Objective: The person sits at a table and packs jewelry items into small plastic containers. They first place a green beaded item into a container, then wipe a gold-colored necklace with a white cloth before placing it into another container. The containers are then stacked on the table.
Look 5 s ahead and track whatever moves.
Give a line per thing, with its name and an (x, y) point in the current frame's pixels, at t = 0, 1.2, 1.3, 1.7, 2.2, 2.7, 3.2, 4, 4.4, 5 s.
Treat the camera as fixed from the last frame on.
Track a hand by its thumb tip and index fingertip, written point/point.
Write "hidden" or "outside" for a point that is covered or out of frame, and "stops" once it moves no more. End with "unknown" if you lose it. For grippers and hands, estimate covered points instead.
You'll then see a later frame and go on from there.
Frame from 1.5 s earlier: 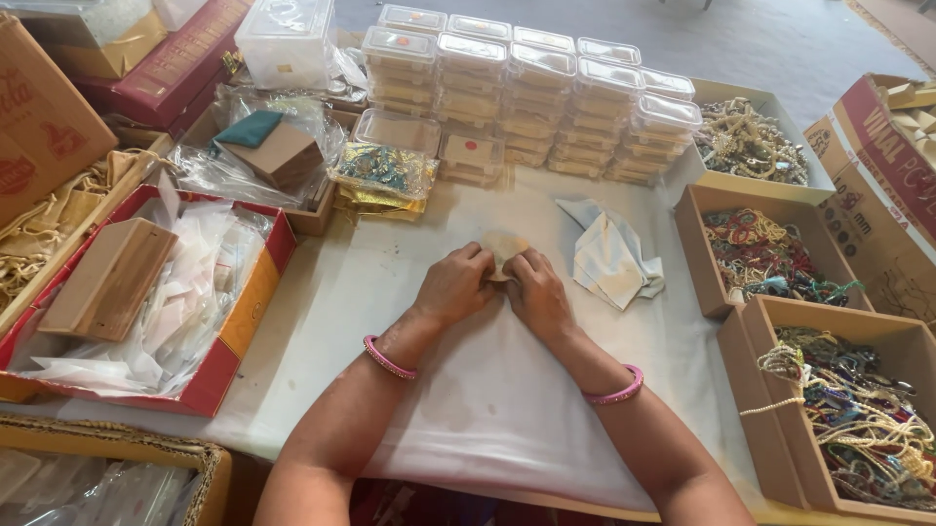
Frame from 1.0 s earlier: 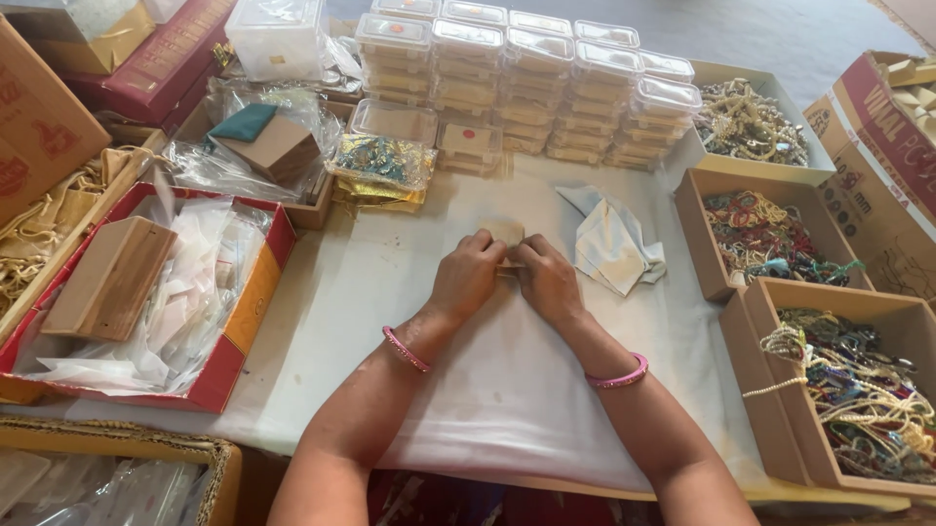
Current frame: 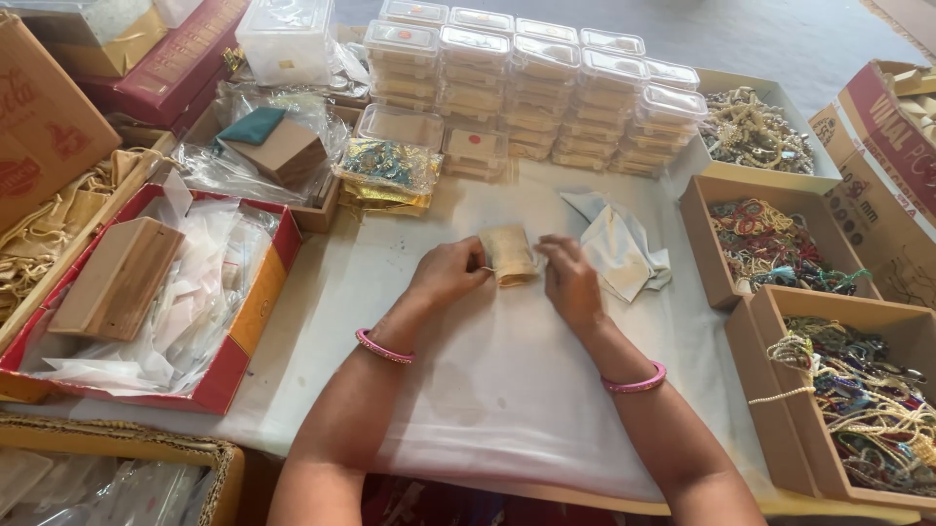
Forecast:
beige fabric pouch: (510, 254) (511, 247) (508, 252) (521, 257) (515, 274) (523, 274) (509, 265) stops
left hand: (488, 273)/(479, 265) (503, 262)/(501, 238) (514, 288)/(508, 257) (511, 253)/(513, 245) (521, 281)/(509, 265) (538, 298)/(529, 280) (492, 291)/(493, 285) (496, 277)/(495, 249) (505, 284)/(511, 257) (498, 273)/(504, 260)
right hand: (553, 258)/(538, 247) (527, 272)/(510, 259) (524, 272)/(515, 258) (534, 251)/(529, 242) (520, 265)/(524, 253) (533, 278)/(534, 264) (507, 282)/(503, 274) (507, 310)/(494, 282) (516, 296)/(513, 275) (509, 296)/(503, 275)

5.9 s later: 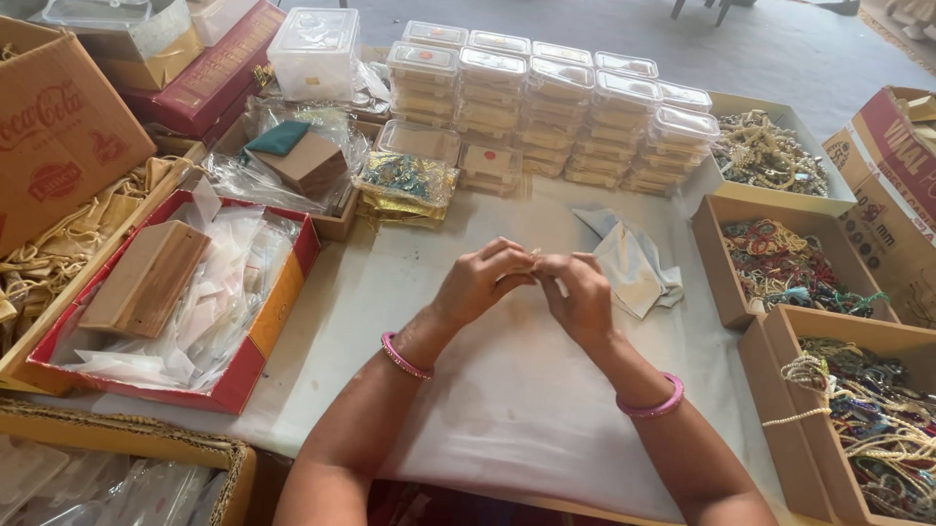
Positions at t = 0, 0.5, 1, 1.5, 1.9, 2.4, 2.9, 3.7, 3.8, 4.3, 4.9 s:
beige fabric pouch: (532, 267) (525, 291) (524, 290) (518, 286) (519, 282) (494, 286) (508, 289) (505, 287) (501, 289) (537, 258) (522, 285)
clear plastic container with hinged lid: hidden hidden hidden hidden hidden hidden outside outside outside (509, 269) (522, 279)
left hand: (525, 269)/(527, 251) (523, 291)/(520, 274) (520, 287)/(523, 273) (511, 294)/(506, 261) (518, 296)/(523, 253) (492, 268)/(504, 254) (169, 349)/(161, 337) outside outside (478, 239)/(486, 217) (520, 258)/(509, 246)
right hand: (538, 270)/(539, 265) (530, 298)/(533, 292) (528, 290)/(534, 283) (527, 295)/(529, 267) (523, 296)/(530, 263) (510, 298)/(501, 275) (528, 295)/(516, 283) (526, 296)/(511, 281) (523, 297)/(507, 282) (550, 275)/(554, 256) (534, 279)/(546, 262)

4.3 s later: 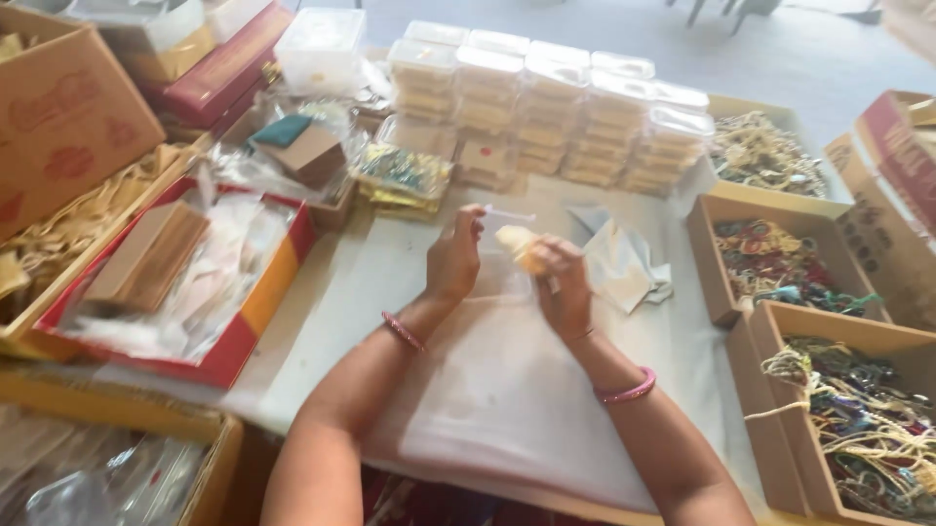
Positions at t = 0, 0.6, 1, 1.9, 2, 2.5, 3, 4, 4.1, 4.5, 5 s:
beige fabric pouch: (524, 250) (511, 277) (512, 280) (512, 288) (514, 288) (503, 291) (511, 295) (515, 272) (510, 269) (515, 269) (494, 157)
clear plastic container with hinged lid: (497, 260) (507, 269) (508, 268) (509, 276) (509, 276) (502, 278) (510, 292) (512, 270) (508, 266) (512, 265) (483, 155)
left hand: (471, 233)/(478, 212) (507, 250)/(498, 238) (513, 284)/(502, 269) (492, 307)/(497, 281) (489, 307)/(496, 285) (516, 278)/(504, 231) (493, 330)/(499, 299) (494, 271)/(499, 253) (497, 275)/(497, 241) (497, 269)/(502, 251) (497, 277)/(491, 254)
right hand: (537, 267)/(539, 248) (524, 272)/(537, 257) (525, 279)/(529, 268) (524, 287)/(534, 284) (529, 286)/(535, 285) (532, 277)/(551, 231) (536, 274)/(532, 283) (525, 284)/(531, 258) (526, 283)/(535, 253) (526, 280)/(535, 245) (509, 176)/(524, 155)

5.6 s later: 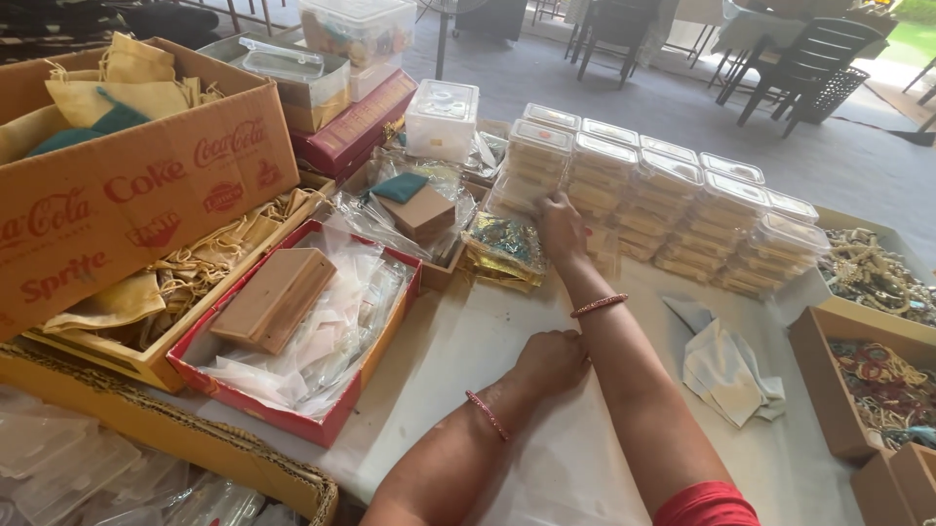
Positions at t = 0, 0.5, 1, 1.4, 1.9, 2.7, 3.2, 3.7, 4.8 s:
beige fabric pouch: (587, 219) (571, 196) (851, 160) (831, 195) hidden hidden hidden hidden hidden
clear plastic container with hinged lid: (535, 205) (574, 192) (867, 150) (843, 185) (791, 192) stops
gold beaded necklace: hidden hidden hidden hidden hidden hidden (843, 371) (849, 377) (632, 413)
right hand: (533, 212)/(534, 202) (601, 208)/(596, 199) (885, 164)/(879, 166) (863, 194)/(859, 197) (809, 212)/(807, 205) (865, 380)/(853, 368) (856, 357)/(844, 351) (894, 388)/(893, 366) (763, 320)/(760, 279)

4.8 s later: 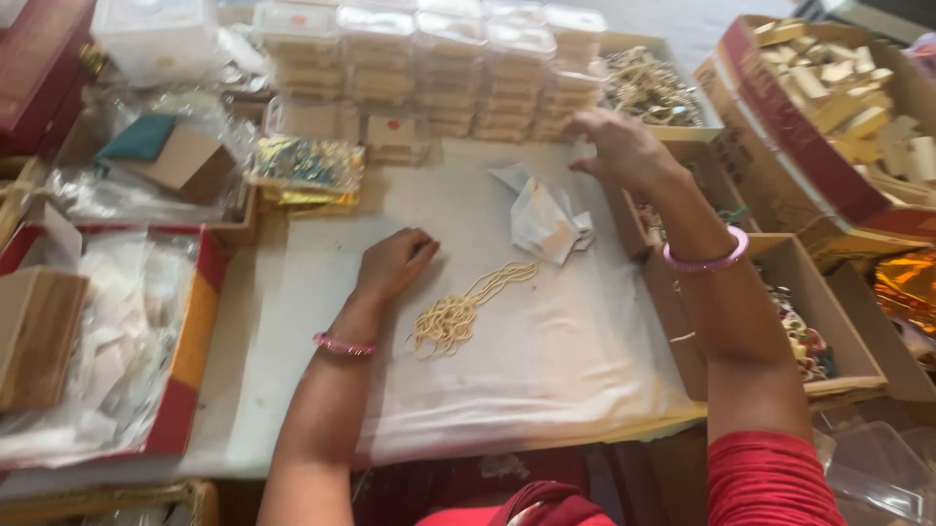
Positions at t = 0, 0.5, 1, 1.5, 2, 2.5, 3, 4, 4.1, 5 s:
gold beaded necklace: (484, 289) (475, 295) (483, 259) (455, 258) (514, 223) (547, 225) (494, 291) stops
gold beaded necklace: (442, 324) (434, 331) (382, 278) (388, 277) (388, 277) (355, 282) (339, 284) (353, 277) (347, 276) (360, 273)
left hand: (435, 246)/(429, 247) (449, 334)/(445, 308) (358, 264)/(353, 256) (404, 236)/(391, 229) (504, 210)/(493, 203) (528, 139)/(517, 136) (323, 268)/(306, 258) (335, 275)/(335, 267) (331, 254)/(332, 251) (342, 274)/(345, 265)
right hand: (563, 173)/(555, 133) (518, 279)/(516, 254) (573, 227)/(580, 224) (525, 247)/(532, 228) (550, 220)/(551, 211) (562, 220)/(575, 195) (543, 232)/(561, 202) stops

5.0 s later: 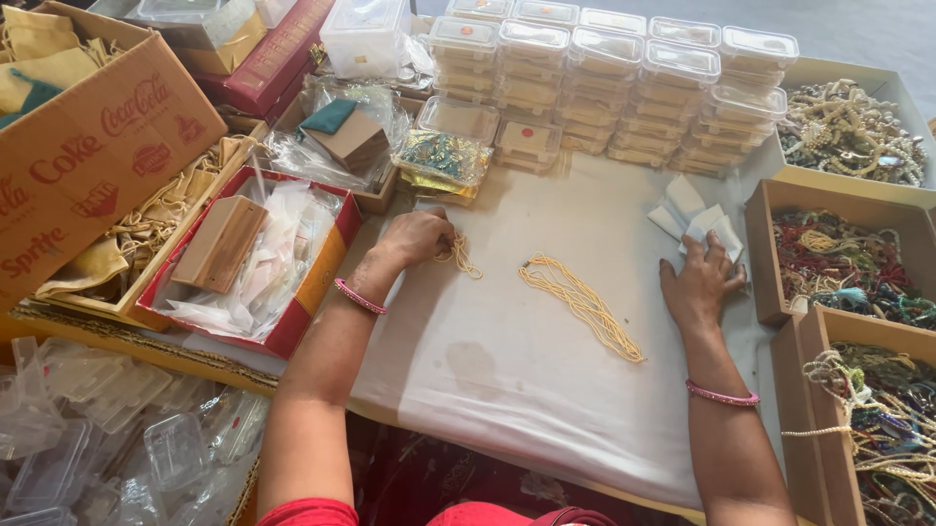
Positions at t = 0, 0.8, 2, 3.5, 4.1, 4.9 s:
white cloth: (699, 222) (699, 222) (699, 222) (602, 199) (620, 218) (649, 215)
gold beaded necklace: (584, 304) (584, 304) (623, 279) (549, 264) (552, 253) (558, 254)
gold beaded necklace: (461, 254) (570, 291) (625, 292) (544, 266) (547, 255) (553, 256)
left hand: (445, 252)/(450, 245) (549, 255)/(553, 243) (629, 220)/(636, 207) (497, 245)/(494, 242) (501, 249)/(498, 238) (497, 252)/(491, 247)
right hand: (662, 265)/(685, 238) (664, 265)/(687, 239) (634, 272)/(624, 259) (629, 226)/(625, 214) (625, 243)/(624, 230) (660, 237)/(664, 213)

